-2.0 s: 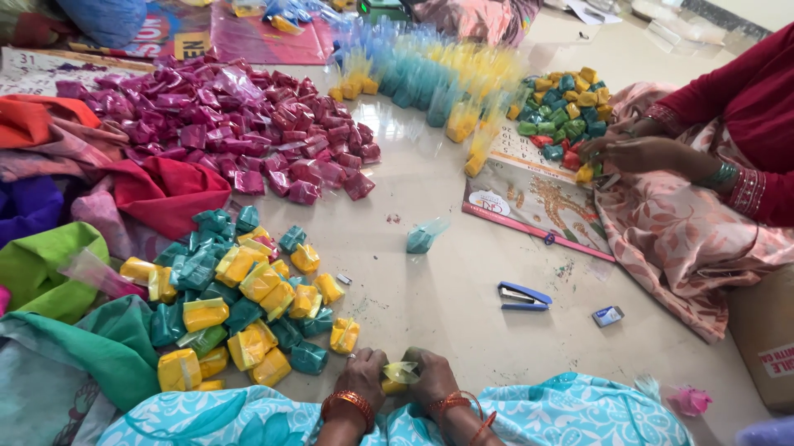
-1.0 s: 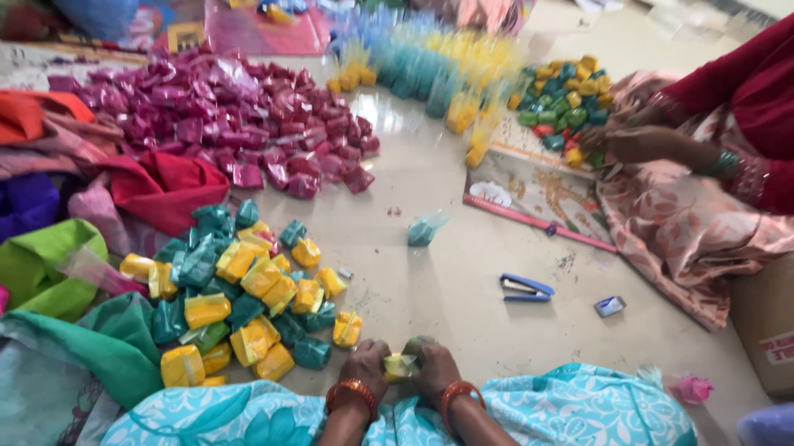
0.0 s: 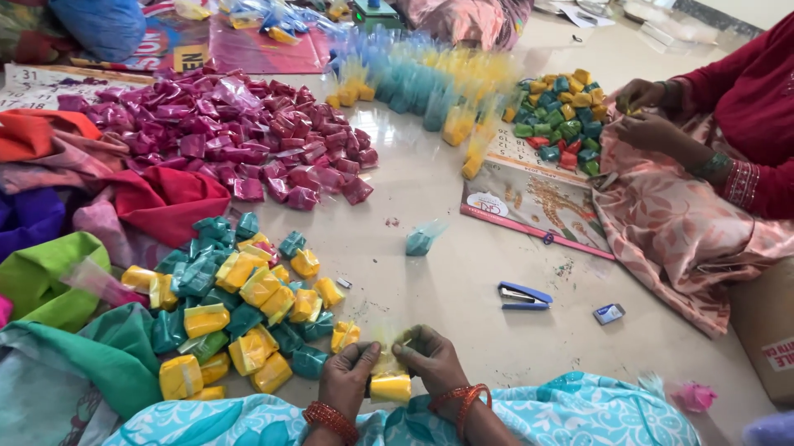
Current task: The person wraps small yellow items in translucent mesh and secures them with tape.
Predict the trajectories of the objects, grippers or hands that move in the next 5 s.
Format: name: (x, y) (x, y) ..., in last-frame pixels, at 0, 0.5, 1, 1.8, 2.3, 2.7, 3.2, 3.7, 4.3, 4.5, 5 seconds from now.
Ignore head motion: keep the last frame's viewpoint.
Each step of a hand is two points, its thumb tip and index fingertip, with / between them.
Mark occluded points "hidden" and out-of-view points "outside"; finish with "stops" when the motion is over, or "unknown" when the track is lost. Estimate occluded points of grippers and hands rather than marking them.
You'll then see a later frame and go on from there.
yellow packet in clear plastic: (390, 380) (394, 383) (401, 383) (402, 381) (393, 376) (401, 365) (404, 358) (399, 370) stops
left hand: (375, 346)/(382, 348) (372, 339)/(387, 347) (389, 349)/(392, 346) (379, 350)/(386, 348) (381, 353)/(378, 332) (383, 348)/(391, 347) (395, 352)/(398, 343) (383, 339)/(391, 341) (382, 347)/(388, 341) (385, 346)/(392, 344) (388, 355)/(393, 345)
right hand: (398, 346)/(400, 343) (408, 349)/(399, 342) (424, 338)/(406, 326) (424, 349)/(417, 343) (414, 352)/(409, 339) (419, 348)/(420, 338) (418, 346)/(417, 341) (418, 348)/(417, 336) (414, 343)/(411, 325) (413, 347)/(410, 329) (417, 340)/(409, 328)

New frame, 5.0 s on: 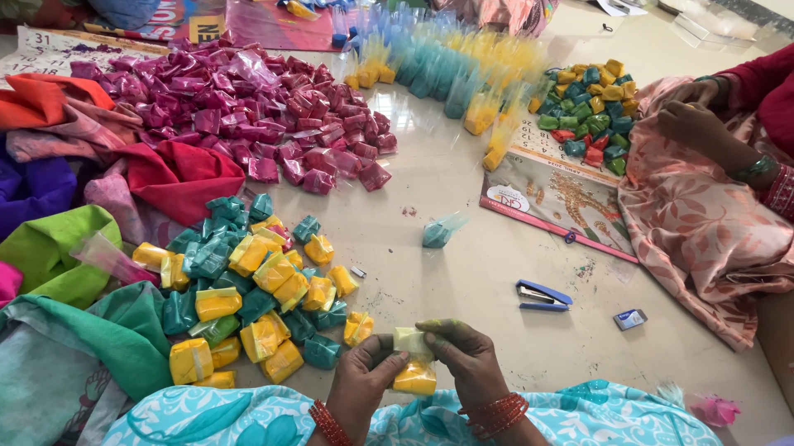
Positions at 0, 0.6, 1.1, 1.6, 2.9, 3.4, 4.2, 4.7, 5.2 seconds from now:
left hand: (404, 354)/(408, 343) (391, 334)/(405, 340) (401, 348)/(398, 337) (397, 355)/(399, 338) (399, 354)/(399, 352) (393, 349)/(398, 350) (388, 354)/(396, 346) (394, 358)/(393, 339) (394, 352)/(394, 346)
right hand: (434, 339)/(426, 327) (433, 342)/(427, 326) (420, 339)/(414, 312) (416, 348)/(418, 314) (436, 334)/(422, 318) (421, 360)/(421, 353) (430, 354)/(425, 347) (420, 356)/(416, 330) (424, 353)/(422, 341)

